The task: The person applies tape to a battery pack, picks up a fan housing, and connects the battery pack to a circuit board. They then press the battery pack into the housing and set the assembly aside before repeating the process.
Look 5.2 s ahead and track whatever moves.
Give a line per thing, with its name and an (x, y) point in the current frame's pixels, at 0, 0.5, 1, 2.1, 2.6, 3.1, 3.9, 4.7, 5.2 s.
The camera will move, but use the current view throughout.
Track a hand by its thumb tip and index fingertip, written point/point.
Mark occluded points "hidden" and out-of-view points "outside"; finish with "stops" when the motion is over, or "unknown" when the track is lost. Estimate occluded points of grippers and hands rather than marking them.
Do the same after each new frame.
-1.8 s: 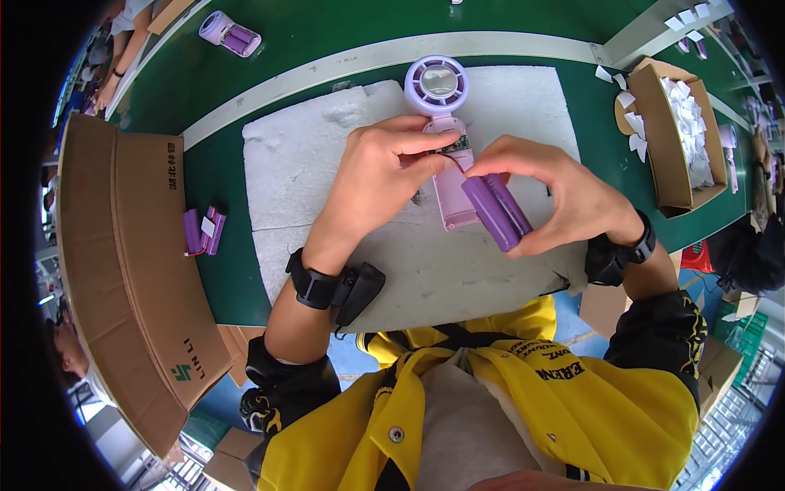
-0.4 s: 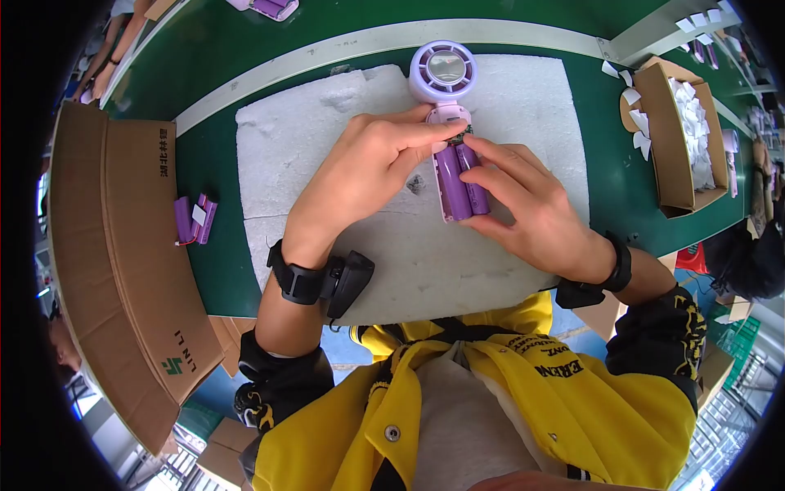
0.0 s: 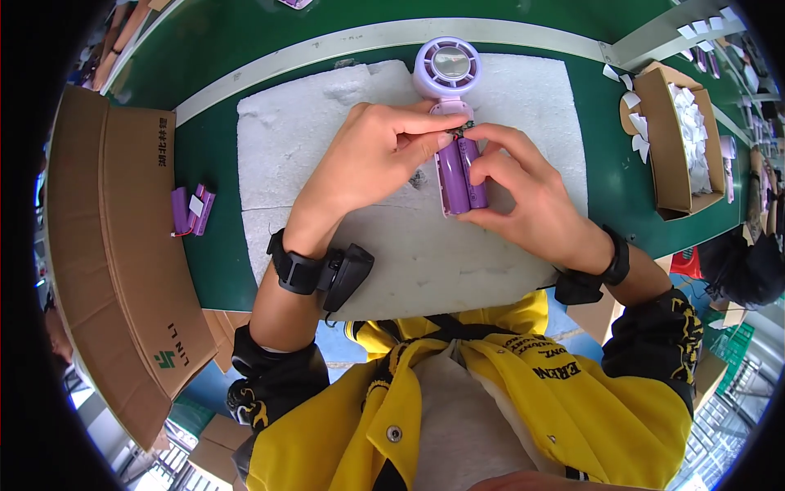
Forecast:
lilac handheld fan housing: (451, 113) (453, 111) (457, 113) (504, 30) outside stops
purple battery pack: (462, 176) (459, 172) (463, 180) (500, 68) outside stops
lilac handheld fan housing: (729, 162) (729, 162) (729, 162) (729, 162) (729, 162) (729, 162) (725, 169) (433, 165) (432, 133)
purple battery pack: (201, 209) (201, 209) (201, 209) (201, 209) (201, 209) (201, 209) (189, 214) (420, 94) (504, 119)
small green circuit board: hidden hidden hidden hidden hidden hidden hidden (394, 155) (407, 146)
left hand: (437, 141)/(457, 119) (451, 168)/(463, 120) (458, 173)/(466, 123) (464, 127)/(465, 88) (392, 109)/(394, 86) (291, 92)/(295, 72) (198, 215)/(183, 187) (423, 103)/(403, 85) (429, 168)/(431, 122)
right hand: (470, 213)/(479, 179) (466, 216)/(484, 185) (496, 216)/(487, 167) (509, 96)/(514, 46) outside (743, 158)/(748, 145) (723, 176)/(719, 174) (443, 129)/(434, 117) (470, 76)/(467, 82)

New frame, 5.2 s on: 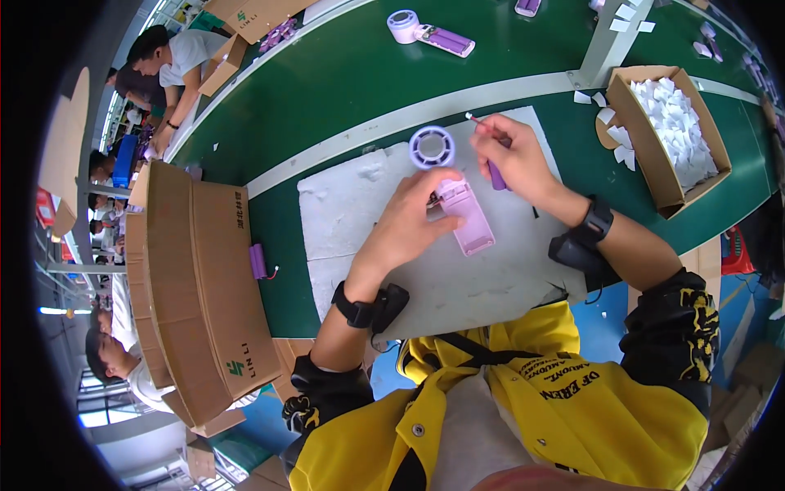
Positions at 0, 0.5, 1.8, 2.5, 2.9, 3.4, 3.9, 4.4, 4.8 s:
purple battery pack: (498, 169) (480, 193) (484, 203) (490, 191) stops
small green circuit board: (434, 203) (433, 200) (446, 202) hidden hidden (441, 191) (441, 191) (439, 184) (443, 184)
left hand: (455, 218)/(452, 182) (459, 214)/(449, 194) (455, 211)/(462, 202) (457, 200)/(459, 194) (459, 194)/(457, 194) (443, 211)/(451, 188) (445, 206)/(449, 187) (447, 202)/(443, 176) (448, 203)/(447, 178)
right hand: (473, 140)/(474, 144) (472, 196)/(467, 183) (472, 212)/(475, 197) (473, 192)/(475, 191) (475, 203)/(472, 199) (472, 203)/(467, 197) (472, 196)/(479, 193) (471, 199)/(472, 193) (471, 200)/(470, 193)

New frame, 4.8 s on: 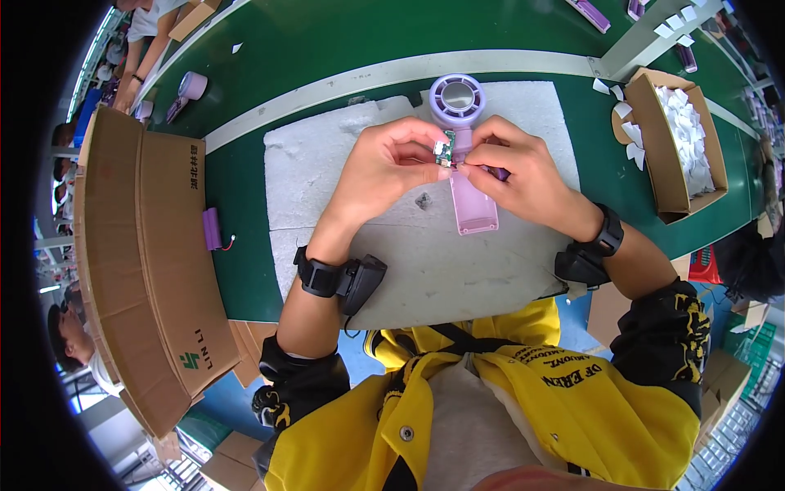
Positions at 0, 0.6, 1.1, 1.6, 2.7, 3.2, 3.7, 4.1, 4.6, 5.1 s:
purple battery pack: (495, 172) (495, 168) (495, 167) (495, 174) (506, 199) stops
small green circuit board: (444, 151) (463, 150) (467, 146) (469, 152) (472, 159) (472, 159) (472, 160) (473, 160) (469, 163) (477, 163)
left hand: (445, 174)/(446, 144) (446, 168)/(460, 133) (441, 163)/(453, 140) (447, 169)/(457, 147) (452, 176)/(468, 145) (451, 169)/(469, 143) (454, 170)/(468, 145) (454, 169)/(468, 145) (456, 163)/(477, 149) (461, 163)/(478, 146)
right hand: (470, 173)/(471, 165) (467, 166)/(466, 137) (467, 162)/(468, 132) (470, 167)/(468, 139) (485, 162)/(487, 150) (489, 164)/(490, 149) (487, 164)/(489, 148) (488, 164)/(487, 150) (489, 159)/(493, 148) (481, 182)/(484, 150)

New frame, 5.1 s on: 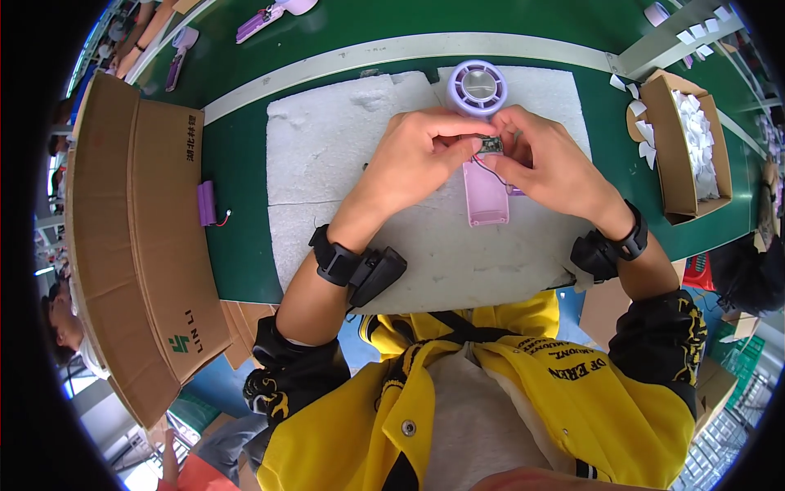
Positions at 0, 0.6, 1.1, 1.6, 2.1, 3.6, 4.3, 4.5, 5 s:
lilac handheld fan housing: (482, 135) (471, 122) (463, 117) (465, 114) (463, 115) (465, 115) (460, 113) (472, 121) (466, 115)
purple battery pack: (516, 188) (517, 167) (508, 150) (507, 150) (507, 150) (507, 151) (518, 154) (518, 154) (522, 167)
small green circuit board: (489, 145) (475, 134) (457, 123) (459, 124) (459, 124) (461, 124) (461, 125) (479, 130) (469, 126)
left hand: (473, 144)/(492, 128) (458, 134)/(475, 122) (441, 140)/(468, 115) (444, 141)/(468, 114) (447, 140)/(471, 115) (447, 140)/(472, 114) (451, 144)/(471, 118) (466, 143)/(487, 118) (461, 141)/(481, 114)
right hand: (492, 165)/(497, 133) (503, 181)/(486, 119) (525, 161)/(529, 150) (529, 158)/(530, 151) (530, 159)/(532, 152) (532, 163)/(535, 157) (588, 105)/(592, 100) (704, 95)/(706, 92) (522, 183)/(512, 154)

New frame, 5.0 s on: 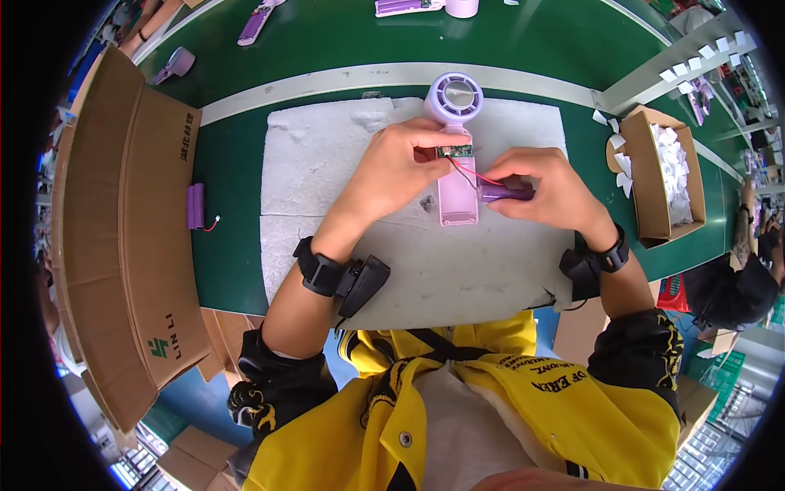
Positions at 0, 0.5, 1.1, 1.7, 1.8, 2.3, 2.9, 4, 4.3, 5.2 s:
lilac handheld fan housing: (456, 140) (457, 141) (456, 140) (461, 141) (460, 142) (461, 140) (455, 141) outside stops
purple battery pack: (505, 190) (510, 199) (488, 202) (467, 200) (467, 199) (466, 192) (460, 190) (465, 12) stops
purple battery pack: (195, 205) (195, 205) (195, 205) (195, 205) (195, 205) (195, 205) (195, 205) (195, 205) (195, 205) (347, 139)
small green circuit board: (455, 151) (457, 152) (462, 154) (467, 156) (465, 158) (468, 154) (452, 156) outside stops
left hand: (446, 165)/(467, 140) (452, 166)/(468, 141) (452, 164)/(466, 141) (452, 161)/(465, 140) (449, 160)/(466, 140) (446, 158)/(469, 140) (458, 194)/(467, 150) (412, 112)/(401, 79) (375, 112)/(363, 83) (183, 198)/(190, 202)
right hand: (501, 207)/(493, 179) (530, 247)/(477, 158) (501, 245)/(472, 170) (477, 235)/(466, 173) (477, 235)/(468, 176) (476, 228)/(476, 187) (465, 198)/(474, 164) (468, 129)/(465, 91) (448, 153)/(444, 138) (416, 155)/(413, 138)

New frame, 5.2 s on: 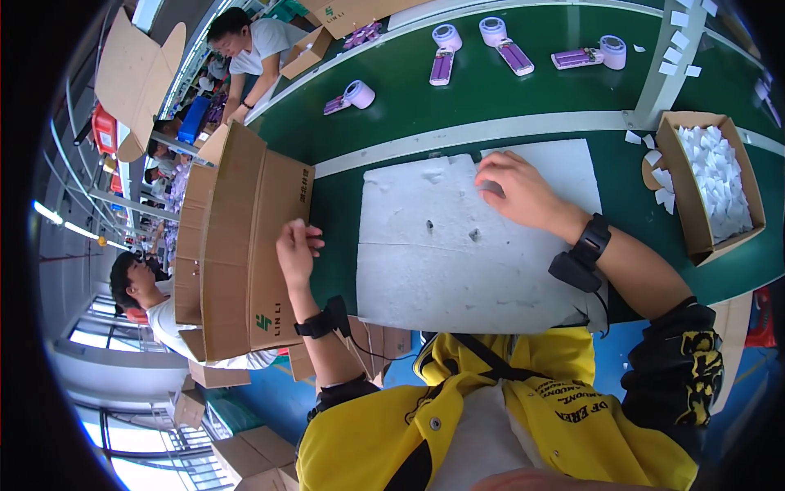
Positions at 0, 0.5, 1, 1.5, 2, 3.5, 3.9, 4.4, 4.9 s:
purple battery pack: (429, 186) (492, 166) (496, 168) (499, 168) (499, 170) (508, 171) (503, 170) (508, 174) (518, 177)
left hand: (303, 220)/(309, 224) (464, 118)/(471, 118) (478, 123)/(501, 126) (465, 118)/(493, 124) (471, 127)/(495, 137) (503, 145)/(519, 162) (494, 138)/(513, 155) (499, 139)/(517, 159) (512, 144)/(527, 162)
right hand: (485, 195)/(481, 182) (474, 188)/(480, 147) (491, 179)/(486, 142) (500, 181)/(480, 154) (499, 179)/(483, 157) (507, 191)/(507, 193) (502, 188)/(505, 190) (508, 190)/(509, 192) (516, 191)/(514, 192)

